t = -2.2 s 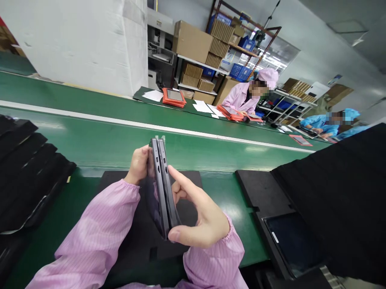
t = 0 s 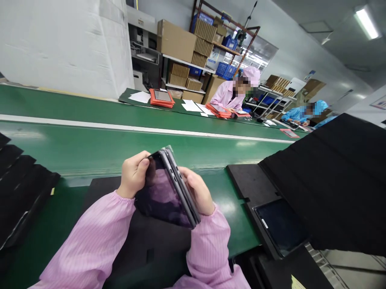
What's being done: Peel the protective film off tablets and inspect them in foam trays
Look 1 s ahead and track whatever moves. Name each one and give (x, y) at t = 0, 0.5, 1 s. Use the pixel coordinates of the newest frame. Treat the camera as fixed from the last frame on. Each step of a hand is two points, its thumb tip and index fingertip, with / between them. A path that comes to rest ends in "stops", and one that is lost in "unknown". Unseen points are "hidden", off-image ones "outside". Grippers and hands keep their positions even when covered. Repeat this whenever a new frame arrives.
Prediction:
dark tablet with film: (182, 185) (132, 261) (139, 213)
dark tablet with film: (166, 191) outside hidden
left hand: (147, 158)/(149, 168) (88, 249)/(96, 242) (122, 236)/(125, 219)
right hand: (183, 176)/(168, 169) (151, 231)/(144, 235) (157, 202)/(159, 190)

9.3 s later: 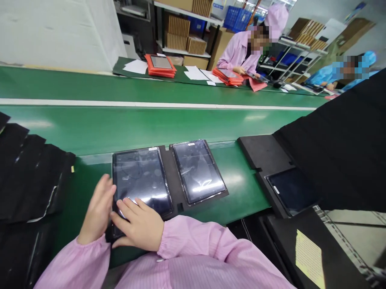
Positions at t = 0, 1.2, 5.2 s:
dark tablet with film: (198, 170) (219, 159) hidden
dark tablet with film: (141, 185) (222, 214) hidden
black foam tray: (172, 181) (227, 184) hidden
left hand: (114, 182)/(109, 172) (207, 218)/(193, 194) unknown
right hand: (111, 242)/(112, 213) (245, 227)/(240, 223) outside

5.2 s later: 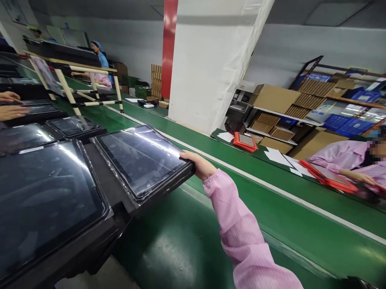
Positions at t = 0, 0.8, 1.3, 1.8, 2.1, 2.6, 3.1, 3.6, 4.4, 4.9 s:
black foam tray: (106, 185) outside (217, 267) (220, 263) (220, 264) (220, 262) (224, 261) stops
dark tablet with white label: (45, 201) (178, 268) (187, 239) (188, 238) (191, 239) (194, 241) stops
dark tablet with white label: (142, 159) outside outside outside outside (254, 288) stops
clear protective film: (45, 201) (171, 266) (184, 239) (185, 238) (189, 240) (190, 243) (189, 238) (181, 231) (186, 242) (191, 251)
clear protective film: (142, 159) outside outside outside outside (254, 288) stops
right hand: (178, 155)/(177, 159) outside outside outside outside outside outside/(279, 284) (229, 244)/(221, 232) (237, 222)/(231, 216) (217, 211)/(215, 212)

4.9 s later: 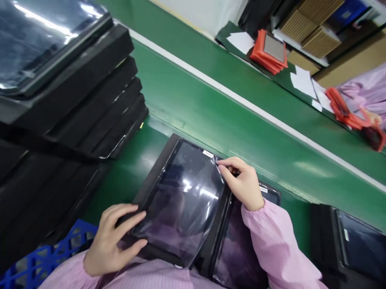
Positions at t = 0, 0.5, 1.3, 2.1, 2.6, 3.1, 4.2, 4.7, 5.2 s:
black foam tray: (218, 229) (215, 226) (216, 225) (223, 222) stops
dark tablet with white label: (241, 245) (237, 242) (241, 239) (248, 240) stops
clear protective film: (181, 205) (190, 213) (219, 224) (184, 201) (178, 196) stops
clear protective film: (241, 245) (236, 242) (240, 239) (251, 234) (251, 234) (251, 234) (224, 218) (229, 218) (233, 235)
left hand: (140, 231)/(144, 212) (147, 234)/(136, 189) (146, 236)/(134, 187) (147, 210)/(164, 190) (175, 179)/(183, 163) (211, 276)/(230, 251) (192, 261)/(188, 261) (202, 267)/(203, 272) (211, 250)/(222, 245)
right hand: (220, 165)/(217, 165) (230, 180)/(232, 182) (245, 178)/(244, 184) (181, 244)/(186, 246) (220, 286)/(212, 280) (267, 261)/(272, 243) (281, 268)/(273, 258) (272, 249)/(263, 235) (279, 223)/(273, 216)

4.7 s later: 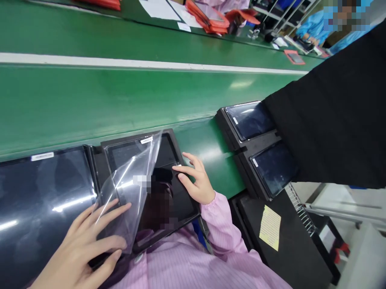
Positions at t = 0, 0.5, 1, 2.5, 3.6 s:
dark tablet with white label: (151, 189) (151, 189) (151, 189) (154, 188) (33, 238)
clear protective film: (130, 185) (159, 189) (184, 194) (161, 183) (48, 228)
left hand: (116, 250)/(124, 249) (121, 227)/(129, 213) (124, 224)/(111, 191) (137, 214)/(121, 190) outside
right hand: (179, 174)/(172, 169) (171, 151)/(164, 149) (184, 161)/(193, 167) (171, 177)/(179, 162) (65, 209)/(101, 192)

